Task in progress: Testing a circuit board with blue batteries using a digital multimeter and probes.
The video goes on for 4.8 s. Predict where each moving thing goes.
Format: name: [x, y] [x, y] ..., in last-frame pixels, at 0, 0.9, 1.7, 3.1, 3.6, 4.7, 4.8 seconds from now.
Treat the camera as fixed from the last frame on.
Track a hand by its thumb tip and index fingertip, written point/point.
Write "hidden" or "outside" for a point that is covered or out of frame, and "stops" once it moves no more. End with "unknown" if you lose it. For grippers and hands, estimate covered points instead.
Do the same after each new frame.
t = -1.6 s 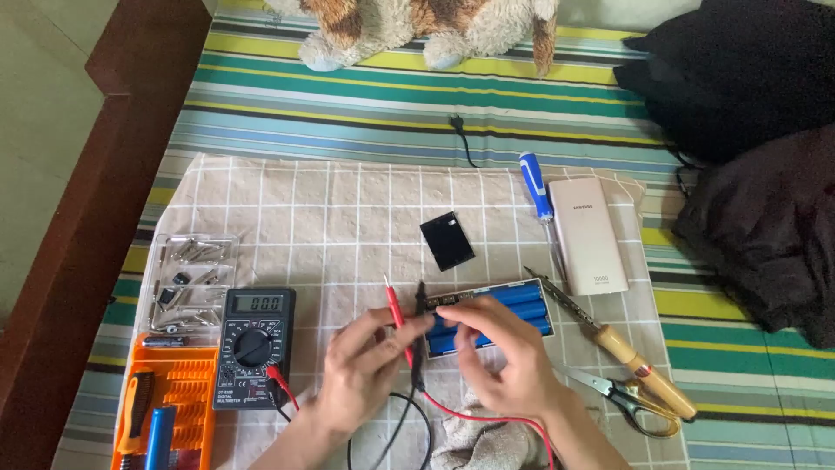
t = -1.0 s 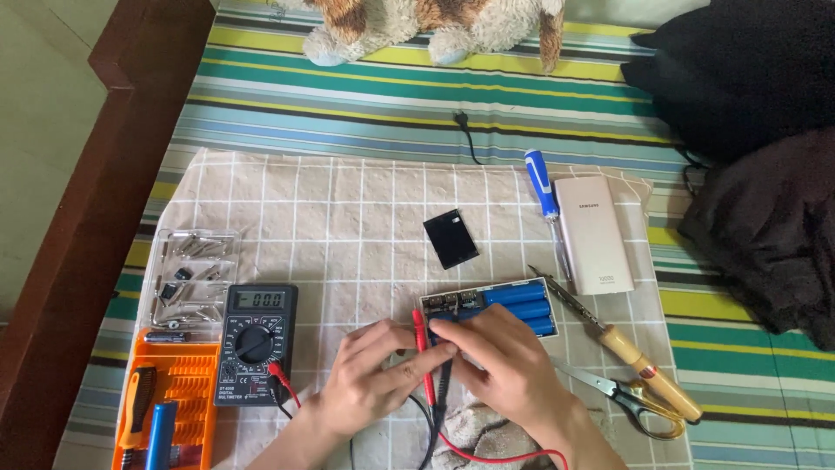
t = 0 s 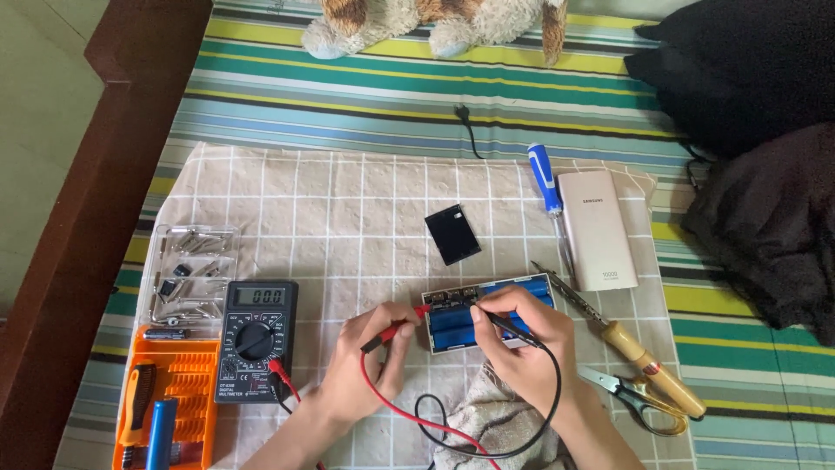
left hand: [408, 324]/[414, 322] [416, 325]/[419, 329] [413, 325]/[417, 330] [416, 324]/[418, 326] [423, 321]/[424, 325] [411, 331]/[414, 341] [414, 329]/[416, 339]
right hand: [475, 314]/[480, 314] [468, 318]/[473, 330] stops

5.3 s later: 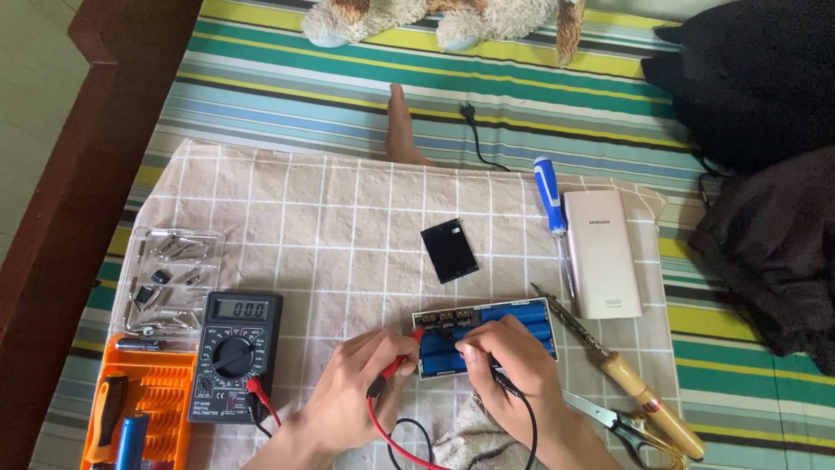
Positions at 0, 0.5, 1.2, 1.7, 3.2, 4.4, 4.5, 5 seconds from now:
black multimeter probe: [475, 359] [474, 357] [477, 360] [477, 360] [479, 362] [494, 361] stops
left hand: [402, 360]/[404, 371] [401, 361]/[405, 371] [402, 360]/[405, 372] [403, 360]/[406, 367] [407, 359]/[405, 371] [424, 366]/[427, 367] [423, 365]/[428, 368] [424, 366]/[438, 357]
right hand: [468, 350]/[461, 356] [470, 350]/[461, 354] [471, 351]/[461, 355] [471, 349]/[462, 354] [473, 352]/[463, 351] [490, 347]/[480, 356] [487, 347]/[475, 357] [485, 344]/[474, 352]

